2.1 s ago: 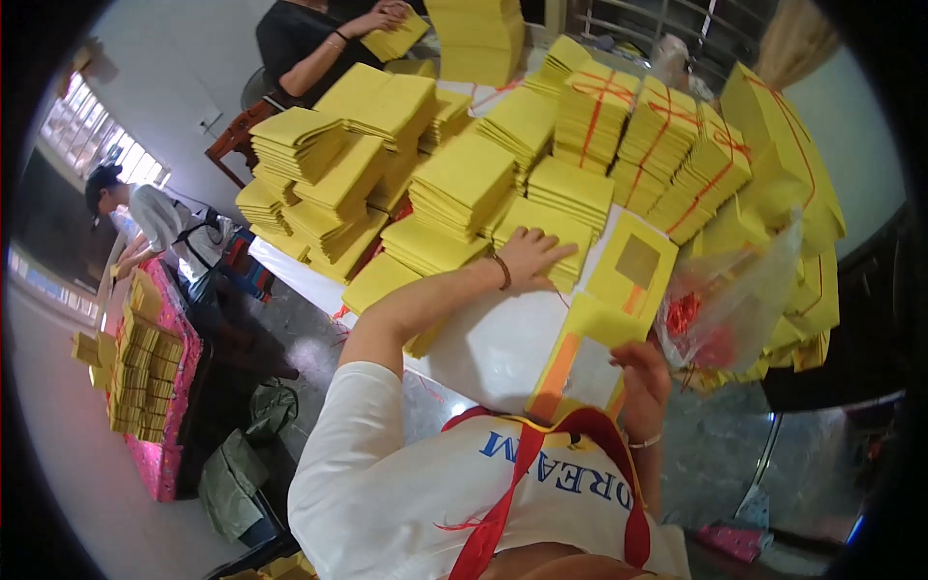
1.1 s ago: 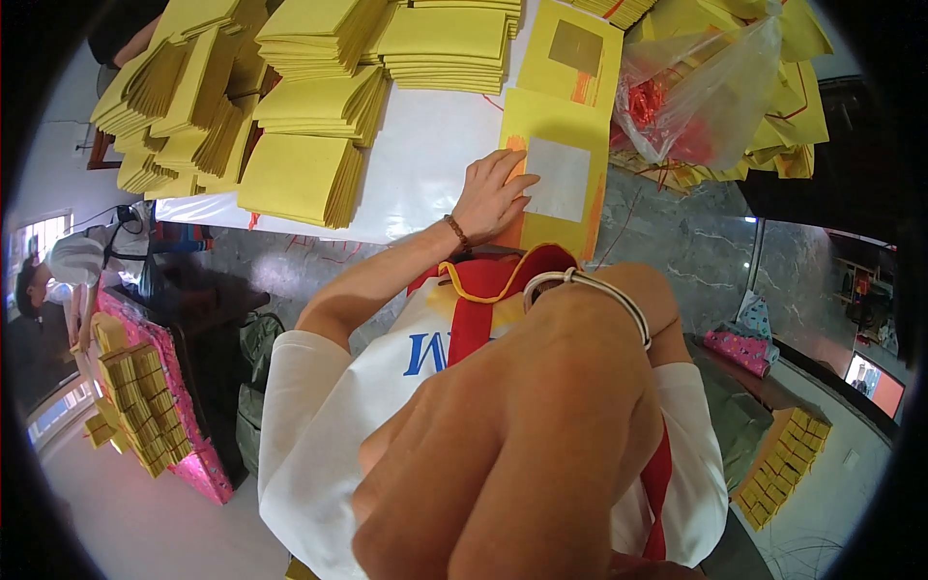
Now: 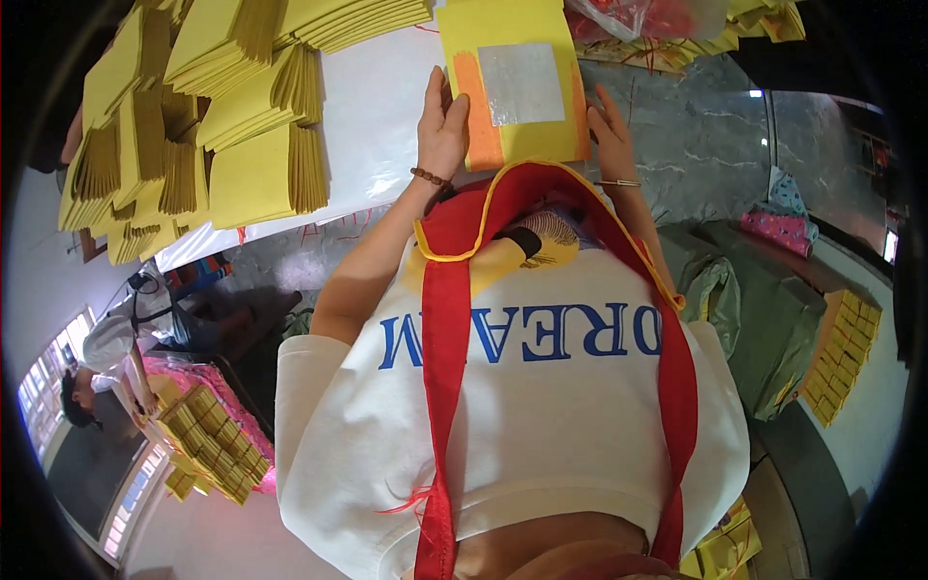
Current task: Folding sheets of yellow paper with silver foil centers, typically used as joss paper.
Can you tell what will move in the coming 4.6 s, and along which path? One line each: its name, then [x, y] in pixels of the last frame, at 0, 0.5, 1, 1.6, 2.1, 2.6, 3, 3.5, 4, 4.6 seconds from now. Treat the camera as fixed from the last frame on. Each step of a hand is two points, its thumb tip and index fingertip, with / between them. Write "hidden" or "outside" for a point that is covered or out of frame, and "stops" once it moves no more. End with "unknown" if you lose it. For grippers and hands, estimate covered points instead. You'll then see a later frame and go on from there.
left hand: [464, 98]/[440, 71] [452, 94]/[439, 71] [497, 162]/[508, 143] [495, 140]/[491, 137] [488, 129]/[485, 130] [487, 127]/[484, 129] [485, 127]/[483, 127] [506, 143]/[508, 118] [503, 154]/[529, 138] [506, 139]/[518, 129]
right hand: [590, 106]/[593, 85] [566, 115]/[574, 91] [582, 109]/[562, 104] [591, 101]/[565, 110] [590, 104]/[564, 108] [566, 141]/[560, 107] [568, 133]/[561, 104] [573, 128]/[560, 109] [573, 112]/[562, 105] [580, 113]/[568, 103]

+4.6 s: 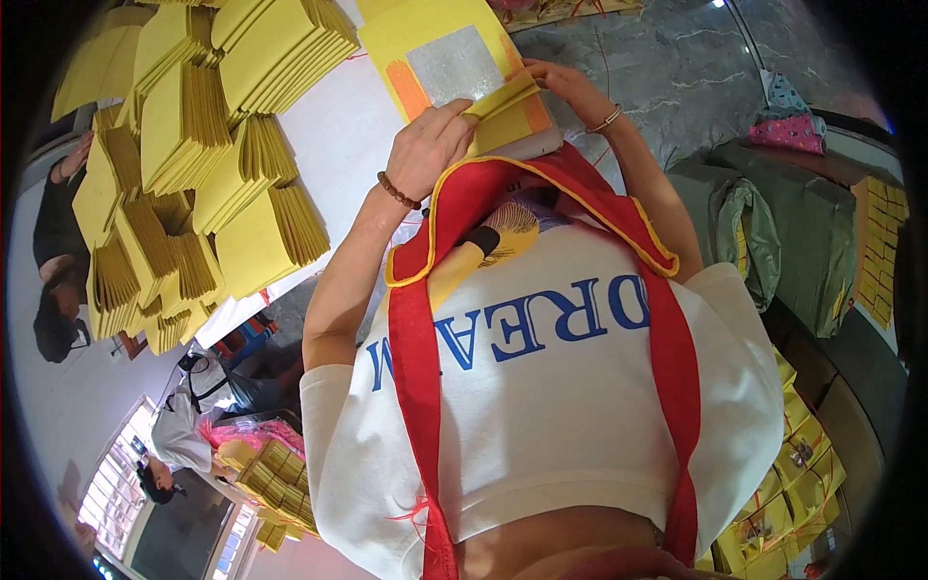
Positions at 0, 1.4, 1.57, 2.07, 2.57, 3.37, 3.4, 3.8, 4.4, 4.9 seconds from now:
yellow joss paper with silver foil: [454, 68] [463, 93] [467, 89] [458, 78] [452, 73] [450, 71] [450, 71] [438, 65] [442, 54] [268, 34]
left hand: [468, 134]/[474, 121] [428, 154]/[435, 133] [424, 125]/[423, 122] [418, 99]/[419, 103] [418, 91]/[401, 67] [465, 104]/[456, 68] [465, 104]/[455, 68] [444, 119]/[432, 74] [426, 97]/[428, 61] [253, 76]/[250, 46]
right hand: [533, 82]/[519, 76] [536, 130]/[519, 115] [525, 115]/[516, 96] [508, 78]/[506, 50] [504, 77]/[502, 50] [459, 119]/[447, 71] [458, 120]/[448, 71] [456, 116]/[444, 69] [553, 0]/outside [536, 27]/[515, 24]

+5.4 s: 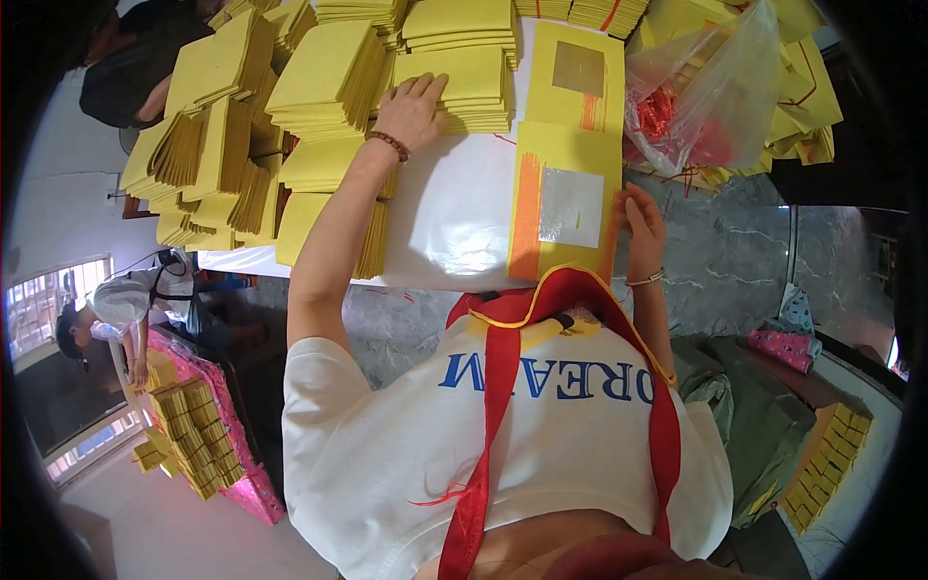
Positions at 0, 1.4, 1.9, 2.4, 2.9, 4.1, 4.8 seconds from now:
left hand: [432, 112]/[444, 79] [518, 214]/[509, 186] [512, 227]/[521, 200] [536, 277]/[547, 267] [538, 252]/[536, 249] [537, 238]/[537, 243] [537, 237]/[540, 242]
right hand: [628, 202]/[624, 187] [612, 216]/[620, 193] [625, 236]/[631, 214] [621, 247]/[598, 246] [626, 239]/[602, 233] [598, 256]/[602, 236] [600, 255]/[603, 233]

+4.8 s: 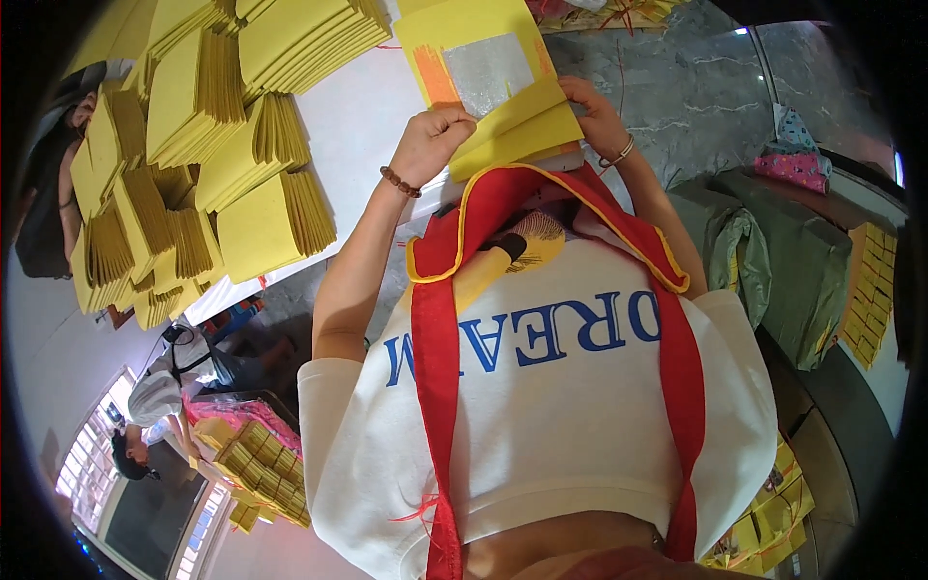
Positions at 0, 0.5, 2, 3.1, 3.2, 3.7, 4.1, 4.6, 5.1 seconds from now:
yellow joss paper with silver foil: [489, 77] [490, 78] [488, 93] [479, 90] [481, 88] [484, 86] [479, 80] [471, 86] [467, 69]
left hand: [469, 124]/[477, 129] [450, 134]/[470, 122] [444, 127]/[442, 122] [436, 102]/[428, 96] [433, 105]/[422, 96] [519, 116]/[508, 66] [506, 119]/[507, 79] [448, 82]/[424, 53] [502, 131]/[499, 81]
right hand: [554, 117]/[546, 92] [557, 119]/[547, 103] [540, 109]/[541, 90] [536, 93]/[539, 75] [537, 94]/[540, 77] [537, 95]/[540, 78] [487, 120]/[482, 76] [478, 115]/[474, 68] [498, 104]/[495, 52]

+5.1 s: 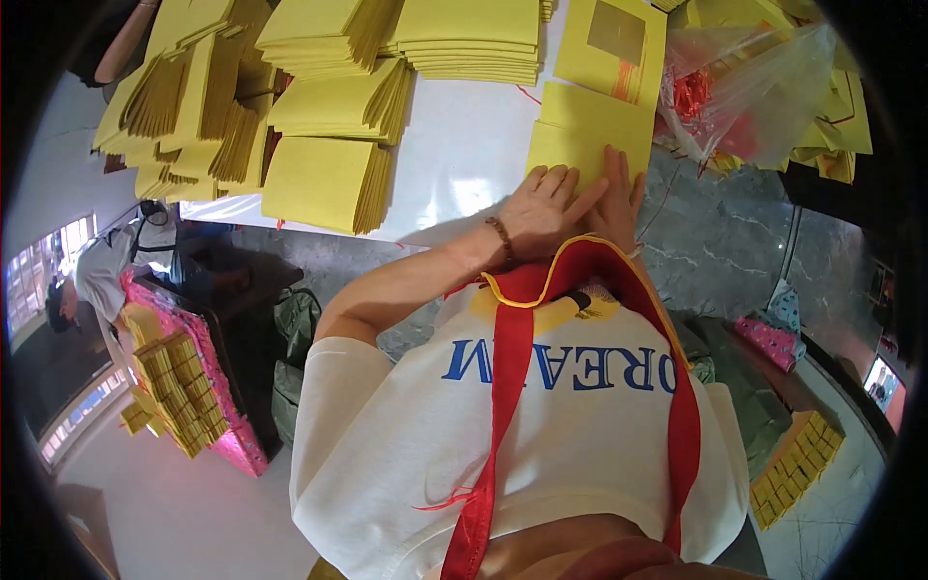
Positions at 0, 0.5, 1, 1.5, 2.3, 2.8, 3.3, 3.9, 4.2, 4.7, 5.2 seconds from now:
yellow joss paper with silver foil: [583, 161] [565, 169] [465, 131] stops
left hand: [575, 223]/[598, 184] [543, 184]/[563, 155] [455, 157]/[480, 127] [482, 164]/[479, 127] [550, 242]/[568, 228] [557, 222]/[554, 219] [554, 216]/[554, 215] [556, 204]/[553, 206] [557, 196]/[556, 199] [552, 201]/[555, 204] [552, 202]/[549, 206]
right hand: [580, 196]/[605, 153] [703, 190]/[694, 155] [644, 193]/[646, 173] [647, 198]/[656, 180] [614, 209]/[618, 195] [645, 205]/[617, 200] [644, 202]/[617, 199] [646, 203]/[620, 196] [637, 217]/[622, 198] [612, 232]/[616, 200] [614, 228]/[621, 195]

